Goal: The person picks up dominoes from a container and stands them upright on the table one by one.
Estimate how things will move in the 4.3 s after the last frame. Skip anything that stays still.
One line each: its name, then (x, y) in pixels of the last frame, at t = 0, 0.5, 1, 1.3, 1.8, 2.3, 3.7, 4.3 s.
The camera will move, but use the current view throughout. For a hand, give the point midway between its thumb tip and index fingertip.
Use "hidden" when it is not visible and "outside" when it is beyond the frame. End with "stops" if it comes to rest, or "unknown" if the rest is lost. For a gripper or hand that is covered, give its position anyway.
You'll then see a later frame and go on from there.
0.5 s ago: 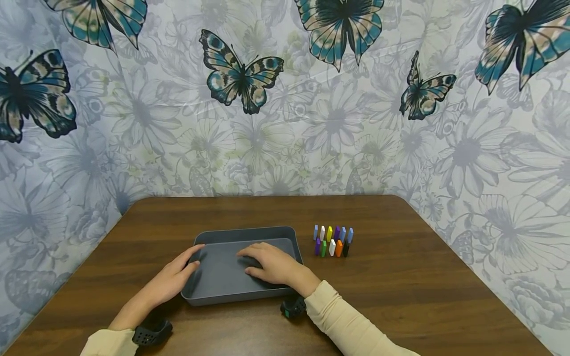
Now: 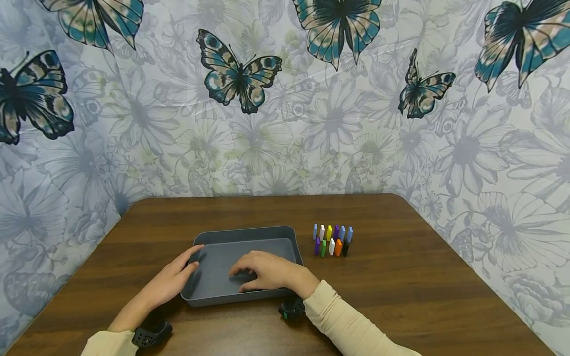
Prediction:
black domino: hidden hidden hidden hidden hidden hidden (309, 227) (344, 222)
right hand: (232, 286) (249, 293) (273, 286) (286, 278) (287, 272) (276, 267) (304, 236) (340, 226)

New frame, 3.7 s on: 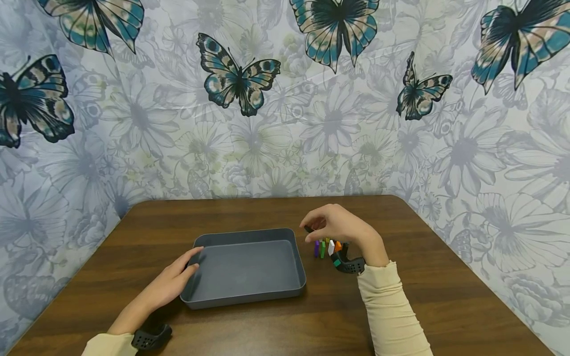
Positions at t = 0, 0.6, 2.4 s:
black domino: (308, 228) (342, 223) (351, 248)
right hand: (303, 237) (339, 227) (356, 246)

